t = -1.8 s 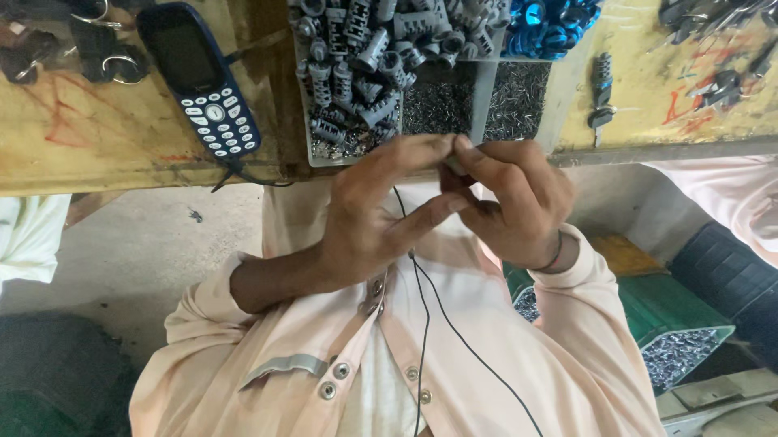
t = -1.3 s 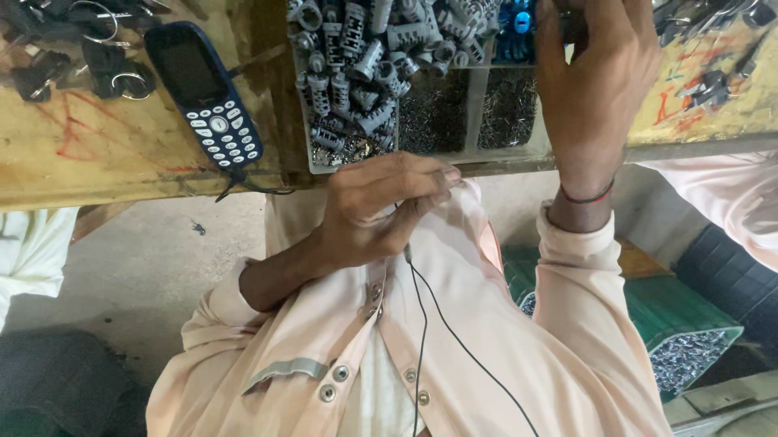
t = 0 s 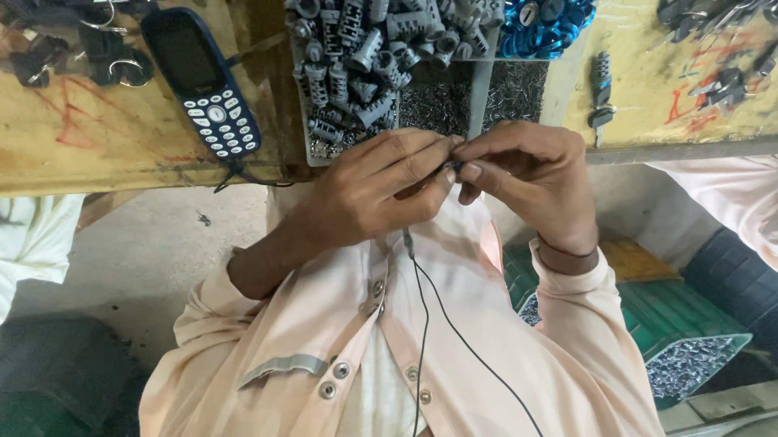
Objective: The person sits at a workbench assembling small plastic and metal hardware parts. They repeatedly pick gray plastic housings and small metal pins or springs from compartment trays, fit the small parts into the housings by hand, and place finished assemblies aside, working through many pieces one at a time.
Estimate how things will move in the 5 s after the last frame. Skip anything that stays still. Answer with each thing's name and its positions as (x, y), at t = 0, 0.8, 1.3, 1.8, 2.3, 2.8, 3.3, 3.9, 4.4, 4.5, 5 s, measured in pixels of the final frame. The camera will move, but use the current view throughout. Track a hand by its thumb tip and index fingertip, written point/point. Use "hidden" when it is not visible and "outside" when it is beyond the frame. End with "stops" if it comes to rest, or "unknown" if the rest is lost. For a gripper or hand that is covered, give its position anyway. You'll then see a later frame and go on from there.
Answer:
gray lock cylinder housing: (445, 170) (465, 184) (443, 170) hidden hidden hidden hidden hidden hidden hidden hidden
shiny blue cap: (456, 166) (481, 187) hidden hidden hidden hidden hidden hidden hidden hidden hidden
ring of black keys with a lock cylinder: (602, 97) (629, 105) (461, 141) hidden hidden hidden hidden hidden hidden hidden hidden
tiny metal lock part: hidden hidden hidden hidden hidden (401, 155) (456, 138) (454, 143) (454, 145) (451, 143) (452, 152)
left hand: (438, 186)/(425, 183) (476, 193)/(486, 166) (454, 178)/(458, 148) (412, 183)/(396, 174) (373, 159)/(366, 158) (394, 157)/(399, 142) (446, 142)/(454, 124) (440, 151)/(445, 135) (439, 151)/(444, 135) (438, 145)/(443, 131) (444, 154)/(441, 144)
right hand: (470, 174)/(473, 153) (614, 131)/(638, 118) (452, 209)/(499, 156) (562, 85)/(627, 14) (449, 129)/(461, 115) (463, 123)/(470, 110) (470, 147)/(479, 133) (467, 143)/(464, 133) (479, 133)/(471, 135) (476, 122)/(472, 110) (460, 147)/(471, 131)

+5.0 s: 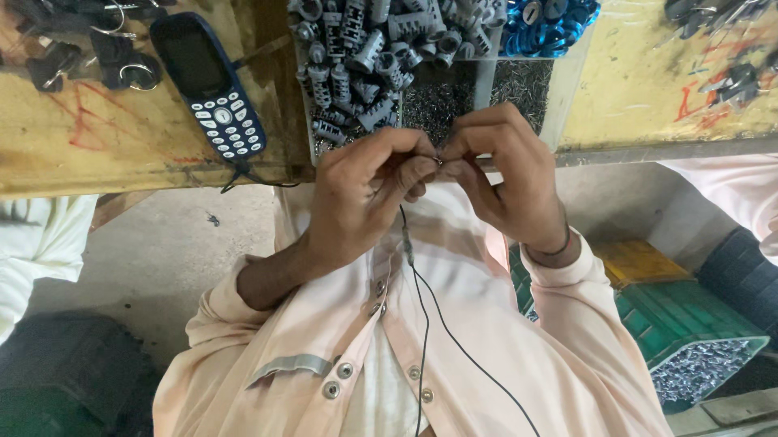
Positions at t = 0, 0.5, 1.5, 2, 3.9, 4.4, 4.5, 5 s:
tiny metal lock part: (439, 160) (436, 173) (439, 188) (419, 182) hidden hidden hidden hidden
left hand: (430, 163)/(428, 152) (428, 176)/(430, 165) (431, 189)/(431, 177) (418, 188)/(422, 178) (426, 187)/(425, 161) (427, 199)/(431, 186) (427, 196)/(425, 187) (428, 194)/(433, 181)
right hand: (448, 155)/(458, 139) (506, 130)/(514, 120) (446, 198)/(452, 186) (427, 190)/(433, 184) (424, 185)/(442, 157) (542, 7)/outside unknown

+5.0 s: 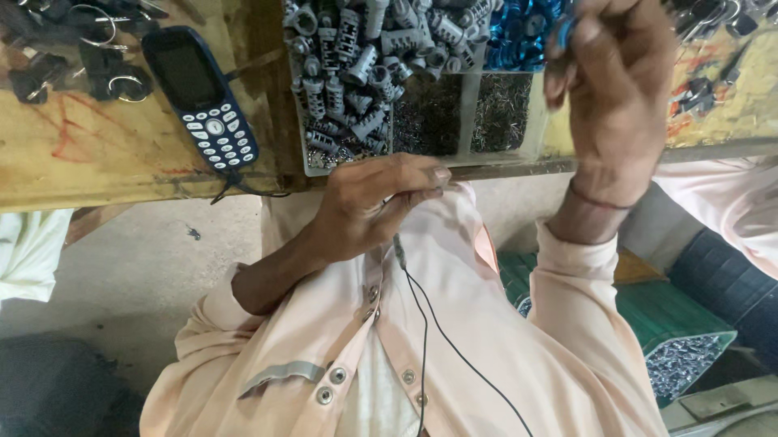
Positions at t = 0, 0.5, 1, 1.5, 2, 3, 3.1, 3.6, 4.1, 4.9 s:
gray lock cylinder housing: (434, 186) (435, 172) (432, 177) (427, 201) (425, 186) (590, 61) stops
shiny blue cap: (564, 33) (451, 170) (447, 174) (444, 202) (442, 189) hidden hidden hidden hidden hidden
left hand: (431, 195)/(437, 183) (423, 195)/(422, 187) (432, 193)/(427, 187) (434, 208)/(452, 183) (436, 199)/(449, 175) (340, 171)/(349, 149) (339, 169)/(343, 158) (337, 167)/(338, 160) (332, 175)/(345, 155) (431, 170)/(448, 148)
right hand: (574, 39)/(568, 33) (466, 177)/(458, 147) (456, 183)/(450, 163) (451, 202)/(442, 146) (752, 10)/outside (525, 113)/(521, 98) (433, 143)/(441, 130) (429, 144)/(434, 127) (447, 131)/(450, 122) (456, 160)/(443, 163)

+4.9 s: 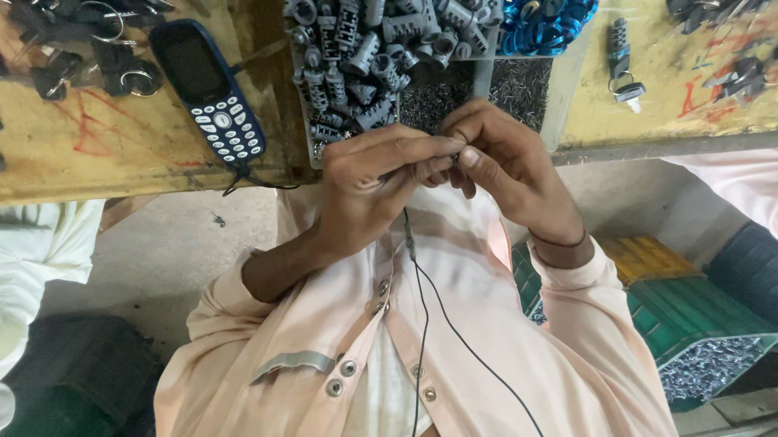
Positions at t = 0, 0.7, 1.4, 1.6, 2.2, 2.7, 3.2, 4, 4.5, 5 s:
gray lock cylinder housing: hidden hidden hidden hidden hidden hidden hidden (370, 53) (450, 168) (456, 153)
tiny metal lock part: (457, 154) (440, 148) (438, 150) (447, 169) (444, 160) (449, 166) (424, 196) (427, 207) (436, 171) hidden
left hand: (440, 163)/(457, 140) (426, 157)/(426, 123) (433, 157)/(430, 144) (440, 172)/(441, 162) (431, 165)/(439, 156) (437, 174)/(439, 156) (420, 205)/(423, 194) (415, 212)/(420, 203) (433, 184)/(429, 178) (453, 196)/(439, 158)
right hand: (467, 152)/(453, 155) (450, 153)/(454, 142) (522, 123)/(531, 114) (524, 111)/(530, 108) (446, 164)/(466, 155) (451, 175)/(462, 164) (436, 194)/(434, 191) (405, 85)/(406, 66) (463, 165)/(453, 152) (449, 159)/(453, 134)

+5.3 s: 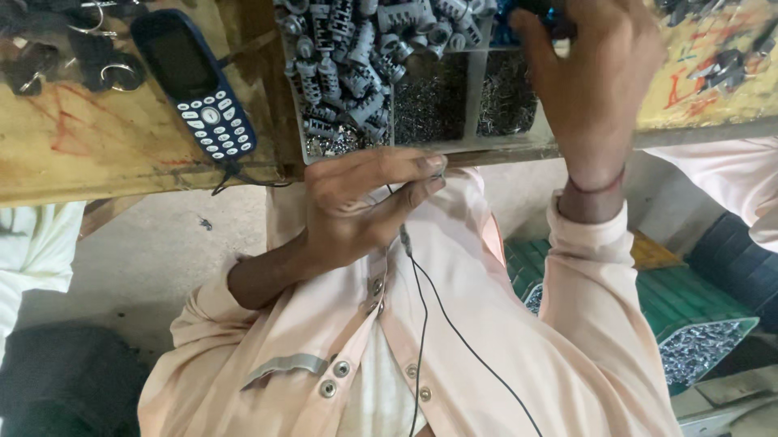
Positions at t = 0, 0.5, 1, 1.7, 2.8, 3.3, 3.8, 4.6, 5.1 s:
gray lock cylinder housing: (603, 30) (603, 30) (603, 30) (603, 30) (435, 106) (429, 169) hidden hidden hidden
ring of black-headed keys: (610, 74) (610, 74) (610, 74) (610, 74) (457, 149) (471, 201) hidden hidden hidden
gray lock cylinder housing: (434, 174) (441, 171) (447, 156) (437, 175) (424, 177) (495, 250) hidden hidden hidden
shiny blue cap: hidden (561, 2) (469, 158) (452, 176) hidden (490, 235) hidden hidden hidden
left hand: (432, 183)/(432, 170) (434, 180)/(435, 175) (441, 181)/(440, 171) (448, 187)/(447, 156) (443, 195)/(444, 161) (441, 217)/(406, 218) (346, 159)/(349, 150) (366, 161)/(359, 148) (415, 156)/(423, 136)
right hand: (540, 20)/(548, 17) outside/(573, 2) (483, 167)/(475, 146) (554, 124)/(568, 99) (439, 201)/(482, 147) (476, 276)/(476, 204) (439, 123)/(452, 108) (431, 125)/(441, 112) (466, 124)/(465, 121)

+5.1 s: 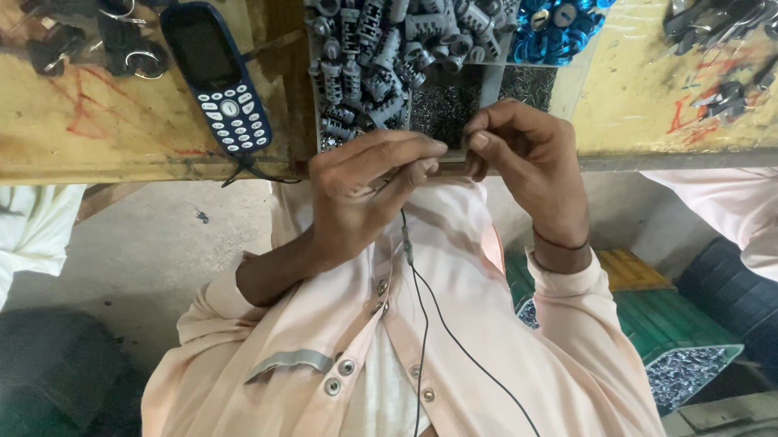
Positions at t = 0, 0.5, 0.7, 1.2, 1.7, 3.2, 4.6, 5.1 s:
gray lock cylinder housing: hidden hidden hidden hidden hidden (394, 145) (445, 182) (452, 179)
tiny metal lock part: (439, 157) (448, 152) (445, 154) (450, 170) (446, 161) (441, 258) (435, 187) (441, 183)
left hand: (427, 162)/(436, 143) (437, 156)/(445, 137) (434, 163)/(441, 141) (441, 179)/(444, 160) (438, 163)/(438, 149) (429, 264)/(430, 256) (434, 194)/(420, 194) (436, 193)/(427, 193)
right hand: (476, 135)/(475, 132) (465, 152)/(468, 148) (464, 159)/(467, 149) (462, 163)/(480, 137) (523, 119)/(526, 114) (400, 159)/(412, 135) (453, 170)/(444, 165) (456, 165)/(452, 157)

